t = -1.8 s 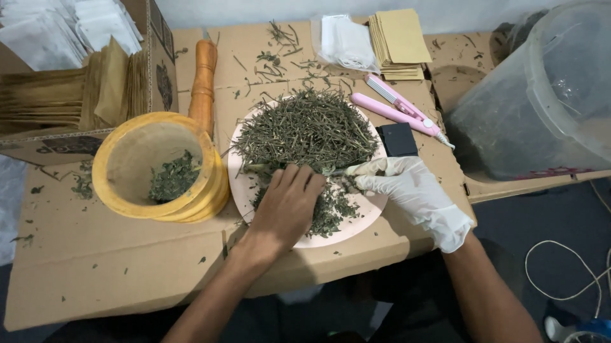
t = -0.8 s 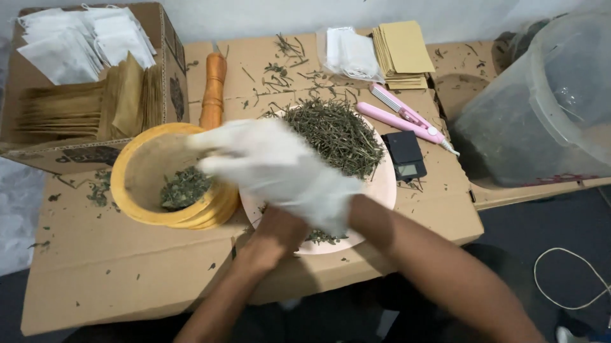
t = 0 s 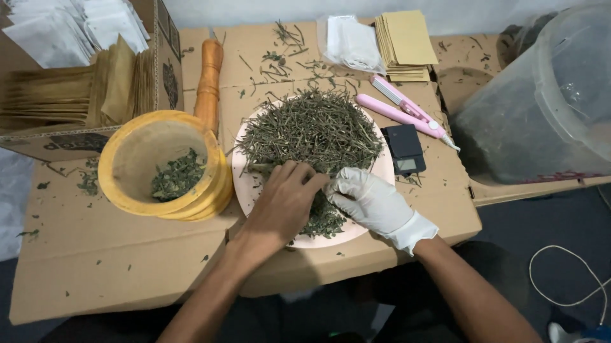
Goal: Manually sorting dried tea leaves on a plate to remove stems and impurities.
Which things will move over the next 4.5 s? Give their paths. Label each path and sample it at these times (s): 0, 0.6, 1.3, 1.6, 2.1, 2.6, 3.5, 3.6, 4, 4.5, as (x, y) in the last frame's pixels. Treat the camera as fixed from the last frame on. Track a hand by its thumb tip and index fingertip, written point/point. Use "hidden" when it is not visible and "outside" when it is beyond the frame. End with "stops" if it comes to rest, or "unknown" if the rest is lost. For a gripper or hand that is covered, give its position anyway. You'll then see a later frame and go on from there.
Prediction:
left hand: (309, 190)/(324, 188) (308, 197)/(320, 195) (312, 204)/(322, 200) (312, 204)/(321, 198) (313, 197)/(320, 193) (327, 200)/(322, 201) (326, 188)/(335, 185) (327, 186)/(337, 178) (334, 188)/(340, 174) (331, 184)/(335, 170)
right hand: (324, 200)/(331, 198) (349, 198)/(349, 203) (342, 209)/(344, 207) (334, 205)/(340, 205) (328, 207)/(336, 202) (336, 197)/(339, 197) (349, 181)/(349, 177) (348, 178)/(347, 174) (341, 187)/(342, 181) (369, 136)/(372, 125)

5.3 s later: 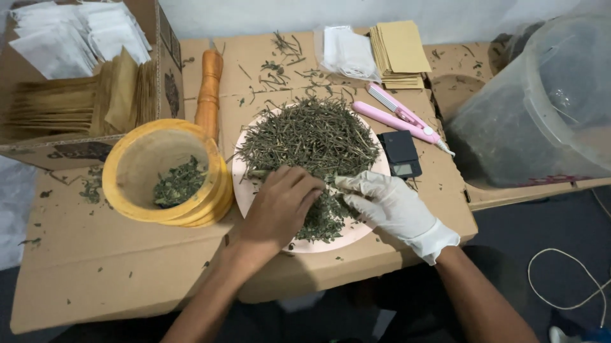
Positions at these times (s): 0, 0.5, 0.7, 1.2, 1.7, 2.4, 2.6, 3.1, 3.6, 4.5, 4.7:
small heap of dried tea leaves: (323, 215) (314, 215) (316, 212) (328, 210) (331, 207) (325, 215) (322, 218) (322, 218) (321, 211) (318, 213) (327, 207)
left hand: (319, 194)/(322, 187) (311, 204)/(309, 201) (311, 205)/(310, 205) (324, 212)/(324, 205) (315, 201)/(312, 203) (315, 200)/(320, 200) (318, 195)/(319, 195) (325, 190)/(321, 181) (312, 209)/(309, 207) (318, 216)/(312, 217) (318, 205)/(310, 203)
right hand: (344, 197)/(341, 189) (331, 225)/(326, 206) (330, 215)/(333, 211) (333, 215)/(336, 209) (348, 199)/(348, 186) (148, 166)/(149, 158) (225, 153)/(215, 144) (335, 183)/(331, 179) (348, 183)/(351, 177) (330, 215)/(332, 216) (344, 199)/(342, 201)

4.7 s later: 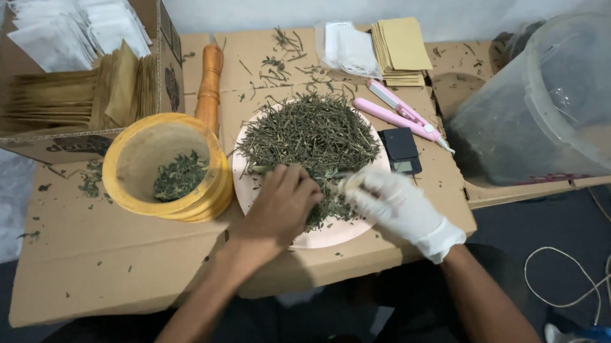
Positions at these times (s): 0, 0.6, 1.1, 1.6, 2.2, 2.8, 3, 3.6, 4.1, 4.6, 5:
small heap of dried tea leaves: (329, 203) (323, 205) (317, 208) (323, 208) (311, 212) (311, 210) (312, 209) (318, 201) (312, 204) (328, 206) (329, 208)
left hand: (319, 202)/(311, 200) (316, 198)/(307, 192) (311, 197)/(306, 199) (317, 197)/(313, 202) (310, 197)/(309, 203) (305, 196)/(302, 198) (309, 202)/(300, 196) (305, 196)/(301, 197) (302, 195)/(298, 196) (326, 196)/(322, 184) (327, 196)/(323, 185)
right hand: (345, 196)/(344, 198) (347, 174)/(348, 171) (326, 202)/(331, 198) (331, 197)/(336, 197) (327, 213)/(328, 202) (327, 206)/(324, 199) (327, 210)/(327, 204) (340, 205)/(336, 186) (333, 207)/(329, 204) (346, 188)/(343, 174) (354, 184)/(352, 175)

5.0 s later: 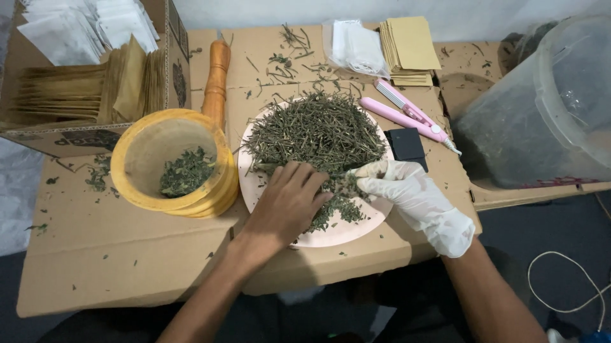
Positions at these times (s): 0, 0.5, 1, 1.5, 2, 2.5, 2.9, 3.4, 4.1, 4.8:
small heap of dried tea leaves: (336, 208) (336, 208) (336, 208) (336, 208) (336, 208) (320, 206) (319, 203) (334, 206) (330, 204) (320, 208)
pinch of dried tea leaves: (347, 182) (348, 182) (344, 186) (308, 137) hidden hidden hidden hidden hidden hidden
left hand: (332, 195)/(327, 183) (333, 192)/(333, 177) (337, 193)/(335, 187) (329, 185)/(324, 170) (319, 182)/(312, 179) (316, 181)/(310, 180) (309, 185)/(308, 184) (324, 195)/(325, 190) (321, 192)/(316, 192) (315, 196)/(309, 203)
right hand: (358, 184)/(357, 174) (357, 184)/(357, 176) (351, 193)/(349, 186) (306, 137)/(300, 130) (186, 142)/(176, 133) (334, 186)/(335, 176) (344, 203)/(344, 202) (342, 186)/(338, 181) (346, 184)/(343, 175) (340, 208)/(342, 198)

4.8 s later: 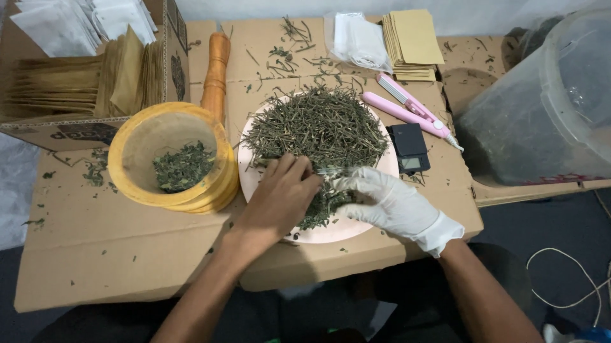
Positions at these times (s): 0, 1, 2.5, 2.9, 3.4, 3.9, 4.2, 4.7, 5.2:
small heap of dried tea leaves: (322, 204) (332, 202) (330, 202) (320, 216) (320, 216) (343, 199) (335, 198) (329, 202) (317, 208)
pinch of dried tea leaves: hidden hidden (351, 174) (177, 138) hidden hidden hidden hidden hidden
left hand: (316, 191)/(309, 199) (317, 194)/(319, 197) (316, 192)/(317, 188) (327, 193)/(323, 191) (327, 185)/(322, 183) (339, 194)/(330, 193) (330, 189)/(320, 190) (315, 188)/(318, 188) (310, 191)/(317, 187)
right hand: (341, 204)/(343, 194) (342, 196)/(340, 190) (357, 177)/(360, 166) (181, 139)/(170, 122) (336, 166)/(331, 160) (355, 187)/(359, 187) (364, 169)/(364, 169) (355, 174)/(350, 168) (332, 198)/(331, 197)

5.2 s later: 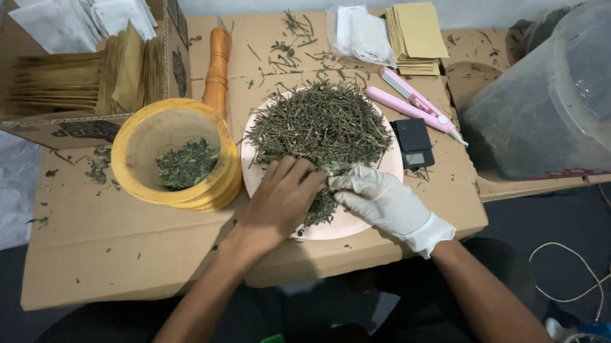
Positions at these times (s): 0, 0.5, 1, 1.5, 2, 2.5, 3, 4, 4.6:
small heap of dried tea leaves: (322, 204) (320, 204) (330, 205) (331, 201) (321, 201) (335, 200) (325, 213) (313, 199) (320, 200)
pinch of dried tea leaves: hidden hidden hidden hidden hidden (348, 186) (174, 130) hidden hidden
left hand: (314, 187)/(321, 183) (311, 199)/(311, 193) (331, 191)/(330, 178) (325, 185)/(320, 184) (311, 196)/(309, 194) (331, 193)/(336, 168) (311, 194)/(324, 186) (300, 195)/(299, 189) (293, 192)/(303, 189)
right hand: (336, 194)/(335, 193) (334, 198)/(336, 198) (341, 200)/(342, 192) (338, 192)/(338, 195) (341, 200)/(336, 193) (346, 184)/(346, 172) (185, 124)/(164, 116) (345, 205)/(340, 197) (349, 199)/(342, 198)

